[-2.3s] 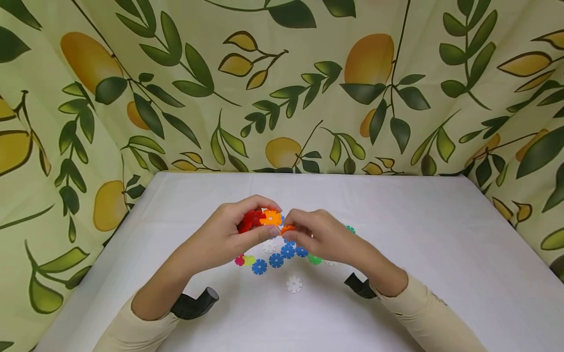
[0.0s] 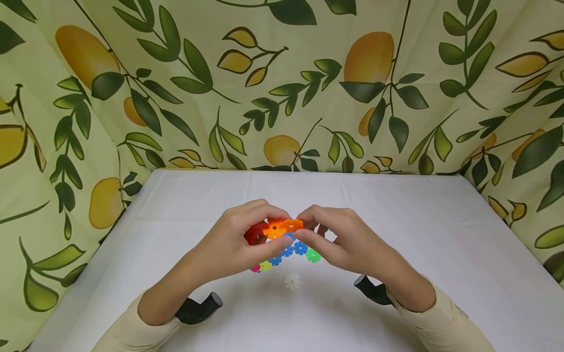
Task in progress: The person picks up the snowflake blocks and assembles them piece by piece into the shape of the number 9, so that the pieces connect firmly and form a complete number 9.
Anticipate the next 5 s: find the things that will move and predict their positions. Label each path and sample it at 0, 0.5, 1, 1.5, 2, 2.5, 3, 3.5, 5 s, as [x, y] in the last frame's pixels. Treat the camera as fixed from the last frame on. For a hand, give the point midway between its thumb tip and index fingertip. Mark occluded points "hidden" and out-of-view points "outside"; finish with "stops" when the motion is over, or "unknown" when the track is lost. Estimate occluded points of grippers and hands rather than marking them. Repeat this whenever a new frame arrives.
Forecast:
multicolored snowflake block chain: [256, 235] [249, 233] [248, 234] [255, 269] [265, 281] [270, 282] [256, 266] [251, 255] [246, 232]
orange snowflake block: [293, 225] [278, 226] [280, 225] [275, 218] [285, 226] [290, 231] [283, 221] [256, 213] [259, 221]
blue snowflake block: [300, 247] [300, 247] [298, 250] [303, 227] [306, 225] [298, 234] [293, 229] [268, 219] [269, 225]
blue snowflake block: [257, 266] [257, 266] [257, 266] [257, 266] [257, 266] [257, 266] [257, 266] [257, 266] [292, 241]
left hand: [293, 237] [280, 233] [280, 229] [276, 224] [284, 229] [288, 237] [283, 224] [281, 223] [283, 231]
right hand: [295, 242] [301, 254] [301, 253] [305, 237] [303, 232] [305, 234] [296, 231] [285, 244] [294, 256]

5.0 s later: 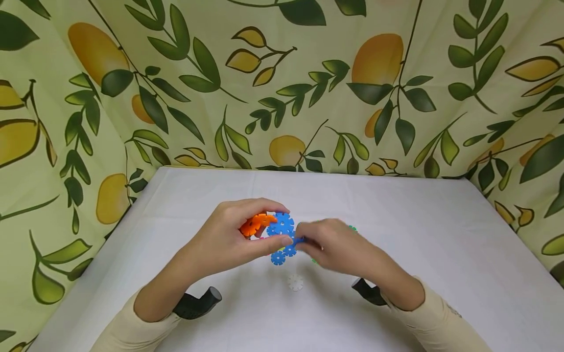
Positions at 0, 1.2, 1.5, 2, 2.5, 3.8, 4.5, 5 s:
multicolored snowflake block chain: [253, 231] [270, 244] [260, 240] [258, 237] [259, 242] [264, 250] [283, 280] [278, 274]
orange snowflake block: [266, 220] [280, 236] [274, 228] [268, 229] [265, 234] [245, 215] hidden hidden
blue snowflake block: [282, 224] [294, 237] [288, 230] [282, 232] [279, 238] hidden hidden hidden
blue snowflake block: [299, 241] [311, 236] [306, 229] [298, 231] [295, 238] [274, 204] [294, 225] [290, 224]
blue snowflake block: [279, 257] [279, 257] [279, 257] [279, 257] [281, 264] [310, 215] [312, 227] [307, 223]
left hand: [290, 231] [302, 247] [299, 238] [294, 238] [294, 245] [278, 211] [295, 228] [296, 225]
right hand: [299, 256] [309, 243] [301, 238] [292, 267] [287, 273] [305, 223] [311, 230] [307, 229]

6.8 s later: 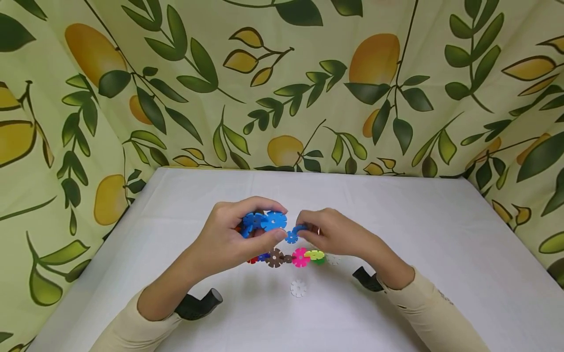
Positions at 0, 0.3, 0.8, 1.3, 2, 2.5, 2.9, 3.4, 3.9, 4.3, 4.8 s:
multicolored snowflake block chain: [264, 257] [265, 255] [271, 260] [278, 265] [277, 269] [278, 279] [279, 286] [275, 279] [274, 289] [276, 289] [278, 285]
blue snowflake block: [256, 220] [256, 217] [267, 228] [273, 233] [270, 228] [251, 217] [255, 225] [260, 227] [260, 230] [261, 230] hidden
blue snowflake block: [274, 221] [274, 217] [285, 227] [289, 231] [286, 227] [275, 220] [266, 215] [272, 220] [273, 226] [273, 226] hidden
blue snowflake block: [300, 229] [311, 210] [308, 223] [309, 225] [305, 225] [280, 211] [280, 211] [286, 214] [286, 219] [286, 220] [282, 213]
blue snowflake block: [292, 237] [292, 237] [292, 237] [292, 237] [292, 237] [292, 237] [292, 237] [292, 236] [295, 238] [306, 243] [303, 234]
left hand: [285, 228] [286, 224] [296, 232] [300, 236] [298, 233] [281, 214] [279, 207] [282, 204] [285, 205] [287, 209] [282, 214]
right hand: [301, 240] [311, 222] [309, 234] [310, 238] [301, 240] [300, 222] [292, 243] [295, 248] [297, 248] [302, 251] [304, 240]

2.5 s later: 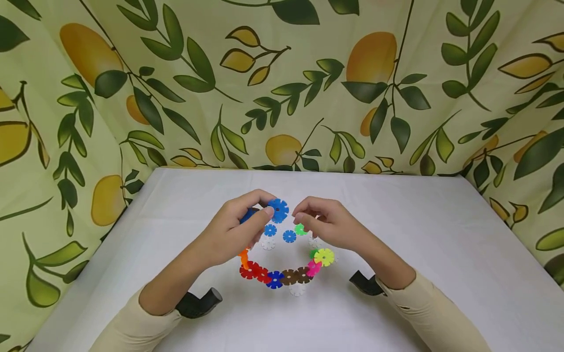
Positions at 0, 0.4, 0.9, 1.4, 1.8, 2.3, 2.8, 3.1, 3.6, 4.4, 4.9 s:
multicolored snowflake block chain: [275, 279] [277, 286] [272, 278] [272, 289] [273, 289] [275, 284] [286, 273] [289, 272] [287, 272] [305, 256] [273, 256]
orange snowflake block: [244, 253] [240, 251] [243, 252] [240, 255] [240, 256] [240, 255] [251, 257] [255, 261] hidden hidden hidden
blue snowflake block: [248, 216] [252, 224] [257, 227] [258, 230] [258, 230] hidden hidden hidden hidden hidden hidden
blue snowflake block: [278, 210] [278, 210] [283, 213] [283, 218] [284, 219] [280, 213] [280, 214] [284, 218] [286, 228] [276, 227] [241, 212]
blue snowflake block: [289, 236] [289, 236] [289, 235] [293, 237] [303, 242] [300, 233] [302, 217] [301, 222] [298, 231] [293, 222] [262, 210]
left hand: [278, 213] [276, 206] [279, 203] [282, 205] [285, 208] [279, 213] [277, 212] [281, 217] [286, 230] [297, 237] [265, 223]
right hand: [297, 221] [290, 242] [293, 247] [295, 247] [301, 250] [302, 239] [304, 224] [304, 226] [303, 235] [306, 218] [291, 223]

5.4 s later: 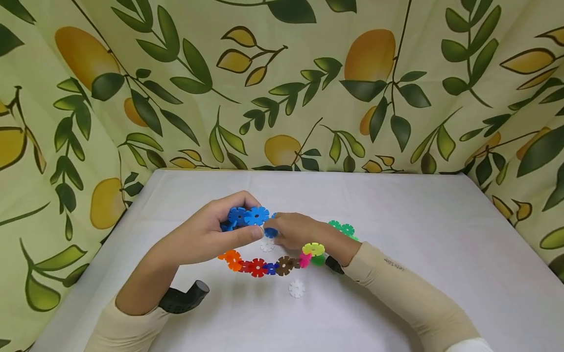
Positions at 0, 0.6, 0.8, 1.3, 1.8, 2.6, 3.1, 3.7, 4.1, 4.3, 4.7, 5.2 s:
multicolored snowflake block chain: [271, 268] [271, 266] [273, 262] [280, 267] [281, 269] [275, 254] [250, 231] [267, 248] [284, 250] [290, 256] stops
orange snowflake block: [223, 256] [225, 256] [226, 255] [235, 263] [238, 265] [229, 250] [219, 242] [221, 254] [234, 260] [238, 264] [241, 268] [243, 272]
blue snowflake block: hidden hidden hidden hidden hidden hidden hidden [217, 249] [227, 252] [230, 255] [234, 259] [236, 264]
blue snowflake block: hidden hidden hidden hidden hidden hidden hidden hidden [222, 242] [224, 245] [227, 247] [232, 256]
blue snowflake block: [238, 216] [242, 215] [245, 214] [253, 221] [260, 225] hidden hidden hidden hidden hidden hidden hidden
blue snowflake block: [256, 216] [260, 214] [261, 213] [271, 219] [277, 222] [261, 205] [237, 203] [232, 205] hidden hidden hidden hidden
blue snowflake block: [271, 232] [288, 235] [293, 213] [291, 220] [293, 221] [278, 204] [254, 197] [247, 198] [244, 194] [246, 197] [249, 199] [248, 204]
blue snowflake block: [277, 218] [277, 218] [277, 218] [277, 218] [277, 218] [277, 218] [277, 218] [276, 218] [281, 188] [275, 193] [267, 199] [256, 206]
left hand: [262, 230] [265, 228] [267, 226] [276, 233] [280, 237] [271, 212] [255, 206] [251, 204] [250, 200] [254, 202] [255, 203] [253, 210]
right hand: [272, 241] [290, 238] [296, 219] [299, 222] [300, 223] [302, 200] [285, 217] [280, 223] [284, 193] [282, 198] [278, 205] [275, 211]

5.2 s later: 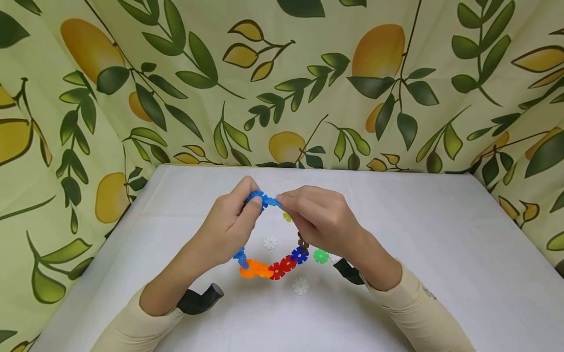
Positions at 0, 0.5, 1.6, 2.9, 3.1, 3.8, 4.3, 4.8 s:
multicolored snowflake block chain: [300, 254] [303, 240] [287, 236] [288, 237] [280, 219] [272, 192] [275, 188] [280, 178]
orange snowflake block: [249, 269] [255, 256] [267, 252] [271, 256] [276, 248] [284, 224] [290, 219] [293, 206]
blue snowflake block: [242, 261] [247, 251] [255, 249] [260, 252] [264, 243] [269, 224] [276, 219] [279, 206]
blue snowflake block: [238, 253] [242, 244] [244, 243] [248, 247] [251, 238] [255, 223] [262, 219] [267, 204]
blue snowflake block: hidden hidden hidden hidden hidden [245, 216] [252, 211] [258, 197]
blue snowflake block: hidden hidden hidden hidden hidden [237, 205] [244, 201] [253, 191]
blue snowflake block: [258, 200] [251, 197] [250, 194] [254, 195] [248, 188] [239, 177] [242, 174] [246, 164]
blue snowflake block: [273, 202] [270, 196] [266, 193] [270, 193] [265, 182] [247, 166] [253, 163] [256, 154]
left hand: [259, 207] [263, 203] [270, 195] [271, 196] [265, 185] [246, 160] [253, 165] unknown
right hand: [282, 208] [287, 192] [285, 194] [282, 195] [284, 187] [298, 181] [301, 179] [305, 177]

